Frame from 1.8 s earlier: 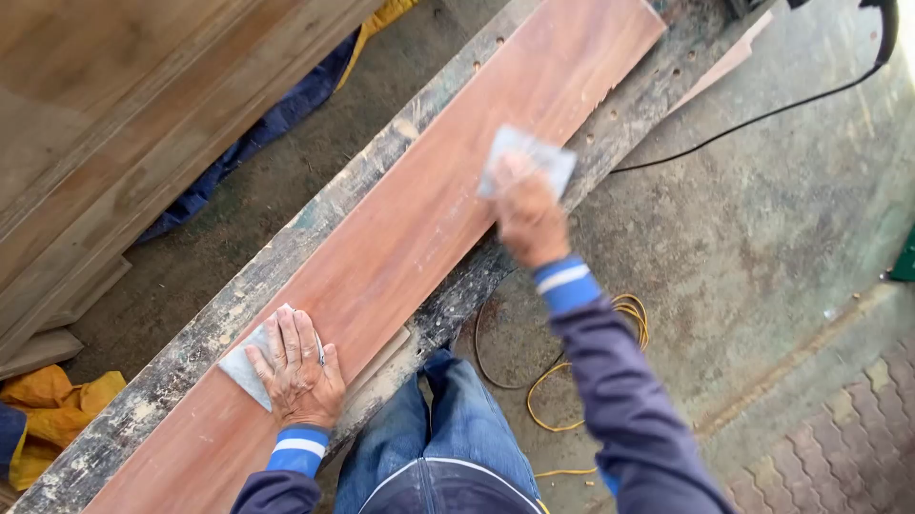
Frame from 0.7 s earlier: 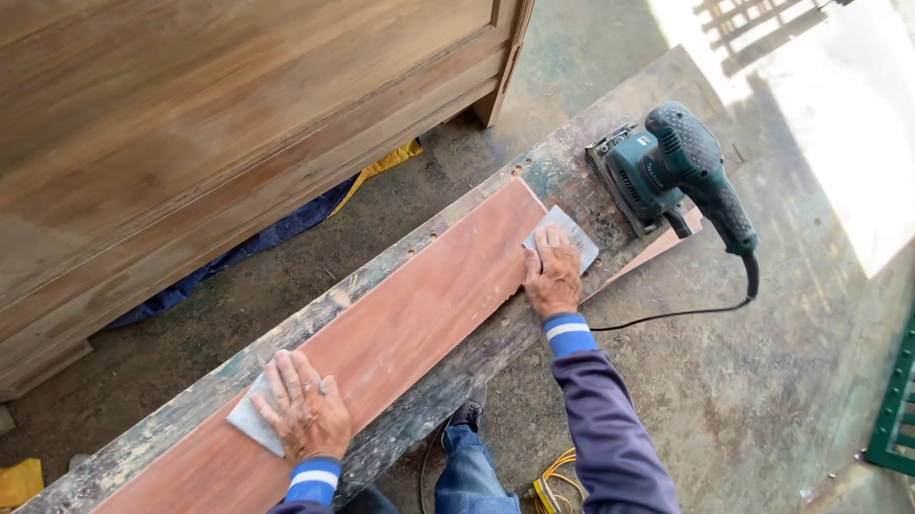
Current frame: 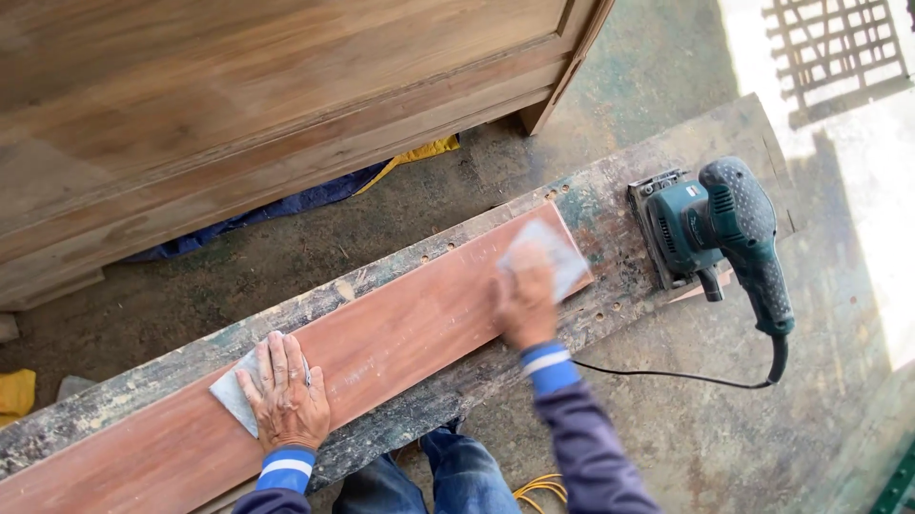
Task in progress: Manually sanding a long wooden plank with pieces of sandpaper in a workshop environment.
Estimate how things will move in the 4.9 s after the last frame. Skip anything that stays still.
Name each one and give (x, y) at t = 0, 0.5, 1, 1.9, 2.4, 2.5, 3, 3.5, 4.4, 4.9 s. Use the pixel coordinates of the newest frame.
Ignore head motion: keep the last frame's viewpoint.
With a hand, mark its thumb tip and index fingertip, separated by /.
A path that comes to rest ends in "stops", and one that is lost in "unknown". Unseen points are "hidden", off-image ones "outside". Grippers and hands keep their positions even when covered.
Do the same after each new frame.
gray folded sandpaper: (545, 260) (552, 231) (549, 228) (453, 321) (544, 283) (479, 328) (556, 246) (563, 245) (530, 268) (570, 268)
right hand: (495, 277)/(505, 260) (509, 239)/(526, 217) (506, 243)/(522, 216) (409, 356)/(413, 331) (500, 288)/(519, 266) (432, 359)/(446, 328) (521, 259)/(536, 233) (535, 270)/(541, 239) (487, 298)/(505, 259) (529, 284)/(547, 255)

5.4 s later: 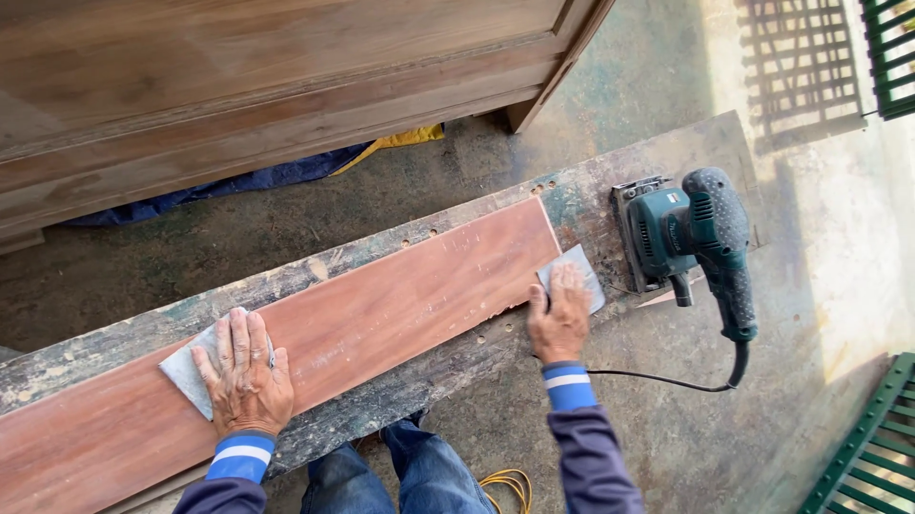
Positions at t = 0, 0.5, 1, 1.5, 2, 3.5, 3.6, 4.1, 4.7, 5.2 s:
gray folded sandpaper: (570, 283) (554, 293) (534, 277) (541, 238) (520, 243) (346, 308) (302, 322) (324, 318) (355, 307) (245, 374)
gray folded sandpaper: (209, 366) (209, 366) (211, 364) (214, 361) (229, 360) outside outside outside outside outside
left hand: (284, 355)/(253, 315) (285, 355)/(254, 315) (287, 352)/(256, 312) (289, 349)/(257, 312) (294, 349)/(261, 311) (7, 468)/outside (5, 470)/outside (3, 471)/outside (5, 469)/outside (5, 464)/outside
right hand: (534, 287)/(558, 264) (515, 291)/(542, 274) (487, 280)/(505, 266) (496, 240)/(517, 217) (484, 248)/(501, 222) (299, 312)/(322, 278) (255, 335)/(278, 302) (283, 323)/(298, 292) (320, 314)/(336, 285) (213, 413)/(215, 373)

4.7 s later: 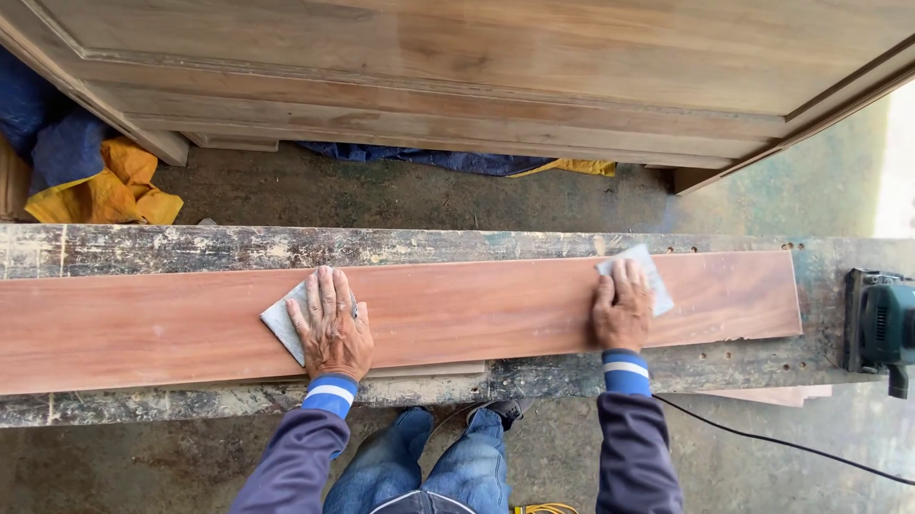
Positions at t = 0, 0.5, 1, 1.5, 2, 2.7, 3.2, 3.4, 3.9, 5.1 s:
gray folded sandpaper: (635, 283) (548, 302) (492, 339) (599, 312) (760, 274) (692, 262) (692, 240) (764, 271) (686, 291) (397, 368)
gray folded sandpaper: (302, 317) (304, 315) (309, 315) (435, 300) (441, 297) (470, 296) (466, 297) (441, 319) (434, 323) (204, 325)
left hand: (363, 306)/(337, 269) (363, 303)/(336, 267) (366, 304)/(339, 268) (490, 295)/(468, 259) (488, 294)/(470, 257) (521, 288)/(499, 253) (520, 290)/(497, 254) (495, 309)/(478, 275) (489, 316)/(469, 280) (267, 309)/(231, 277)
right hand: (602, 278)/(616, 260) (510, 324)/(525, 293) (456, 363)/(472, 327) (560, 323)/(580, 295) (729, 262)/(742, 249) (650, 271)/(660, 249) (659, 254)/(660, 232) (736, 293)/(738, 269) (647, 299)/(665, 272) (385, 401)/(371, 380)

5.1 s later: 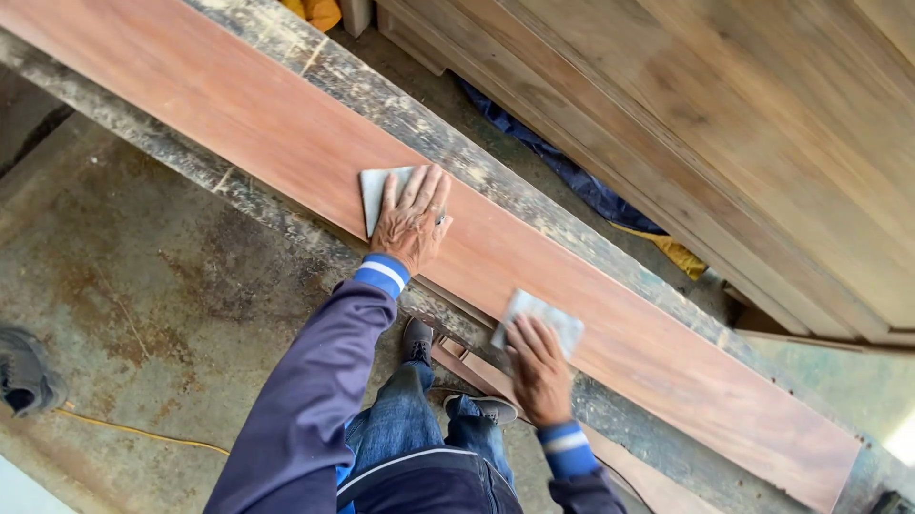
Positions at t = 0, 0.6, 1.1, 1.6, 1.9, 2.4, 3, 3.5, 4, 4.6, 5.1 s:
gray folded sandpaper: (539, 327) (505, 303) (616, 371) (803, 482) (732, 420) (743, 393) (802, 419) (714, 396) (767, 469) (747, 444) (773, 445)
gray folded sandpaper: (393, 200) (373, 196) (432, 233) (552, 302) (554, 303) (557, 303) (548, 301) (555, 304) (556, 305) (553, 301) (565, 307)
left hand: (446, 217)/(440, 173) (429, 218)/(423, 172) (495, 245)/(484, 202) (603, 317)/(602, 278) (602, 318)/(603, 280) (605, 317)/(603, 277) (593, 316)/(594, 278) (591, 318)/(593, 279) (589, 320)/(591, 279) (593, 316)/(595, 277) (618, 321)/(615, 282)
right hand: (511, 349)/(511, 325) (473, 326)/(466, 304) (589, 386)/(592, 363) (785, 477)/(796, 461) (701, 417)/(715, 395) (717, 377)/(734, 356) (791, 409)/(807, 392) (697, 400)/(720, 376) (758, 460)/(778, 445) (731, 439)/(751, 421) (755, 431)/(769, 414)

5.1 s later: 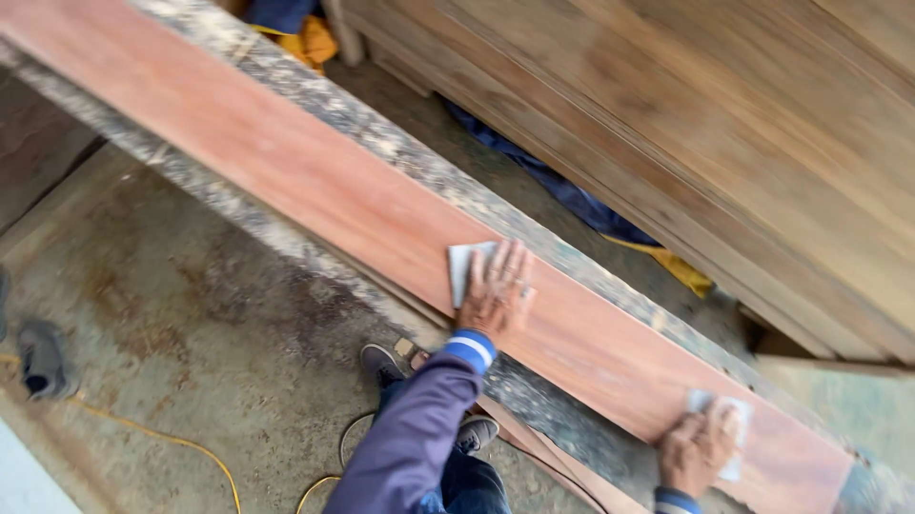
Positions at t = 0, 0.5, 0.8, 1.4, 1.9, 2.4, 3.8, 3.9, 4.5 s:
gray folded sandpaper: (716, 434) (593, 344) (596, 351) (602, 345) (596, 363) (459, 277) (423, 249) (378, 234) (480, 319)
gray folded sandpaper: (478, 274) (382, 234) (227, 184) (223, 173) (166, 118) (219, 153) (221, 146) (222, 148) (227, 151)
left hand: (532, 290)/(526, 248) (433, 242)/(426, 203) (290, 177)/(267, 141) (287, 172)/(262, 130) (209, 166)/(225, 122) (207, 204)/(251, 188) (213, 195)/(254, 168) (214, 196)/(254, 170) (231, 204)/(270, 171)
right hand: (696, 418)/(714, 401) (573, 332)/(593, 308) (576, 338)/(602, 317) (583, 335)/(610, 316) (579, 354)/(611, 343) (440, 262)/(473, 258) (407, 244)/(430, 228) (364, 228)/(391, 215) (467, 302)/(495, 301)

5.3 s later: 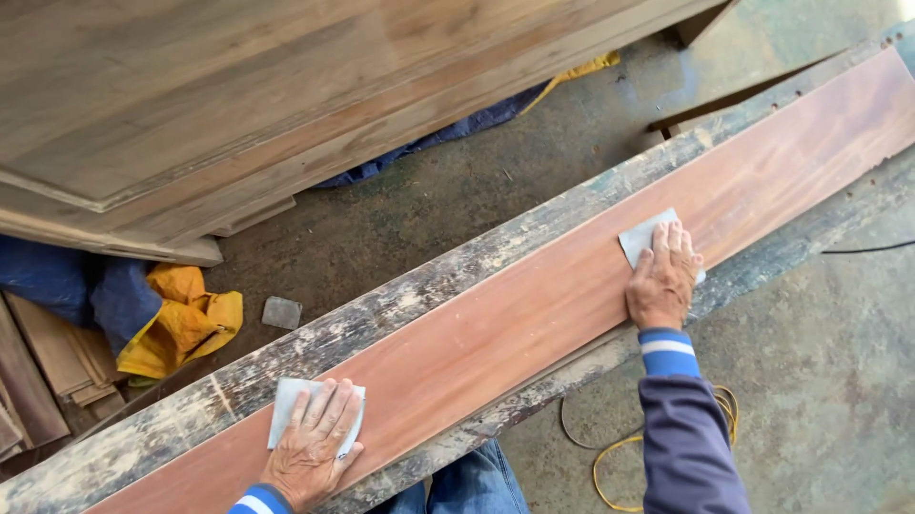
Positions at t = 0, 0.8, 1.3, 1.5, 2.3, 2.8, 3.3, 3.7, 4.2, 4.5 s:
gray folded sandpaper: (661, 248) (660, 242) (662, 246) (664, 248) (667, 225) (661, 241) (737, 188) (739, 197) (748, 194) (797, 194)
gray folded sandpaper: (315, 417) (412, 394) (519, 327) (367, 396) (382, 382) (376, 386) (619, 224) (473, 320) (579, 285) (589, 294)
left hand: (366, 441)/(361, 386) (452, 438)/(465, 384) (556, 368)/(571, 316) (404, 433)/(413, 384) (419, 420)/(424, 368) (414, 426)/(420, 374) (658, 261)/(669, 208) (515, 344)/(503, 293) (621, 319)/(628, 271) (626, 337)/(637, 286)
right hand: (643, 250)/(661, 223) (643, 247)/(663, 218) (645, 251)/(665, 222) (647, 252)/(669, 223) (642, 226)/(662, 200) (643, 254)/(655, 223) (717, 194)/(744, 162) (716, 200)/(743, 169) (726, 198)/(754, 166) (772, 197)/(794, 167)

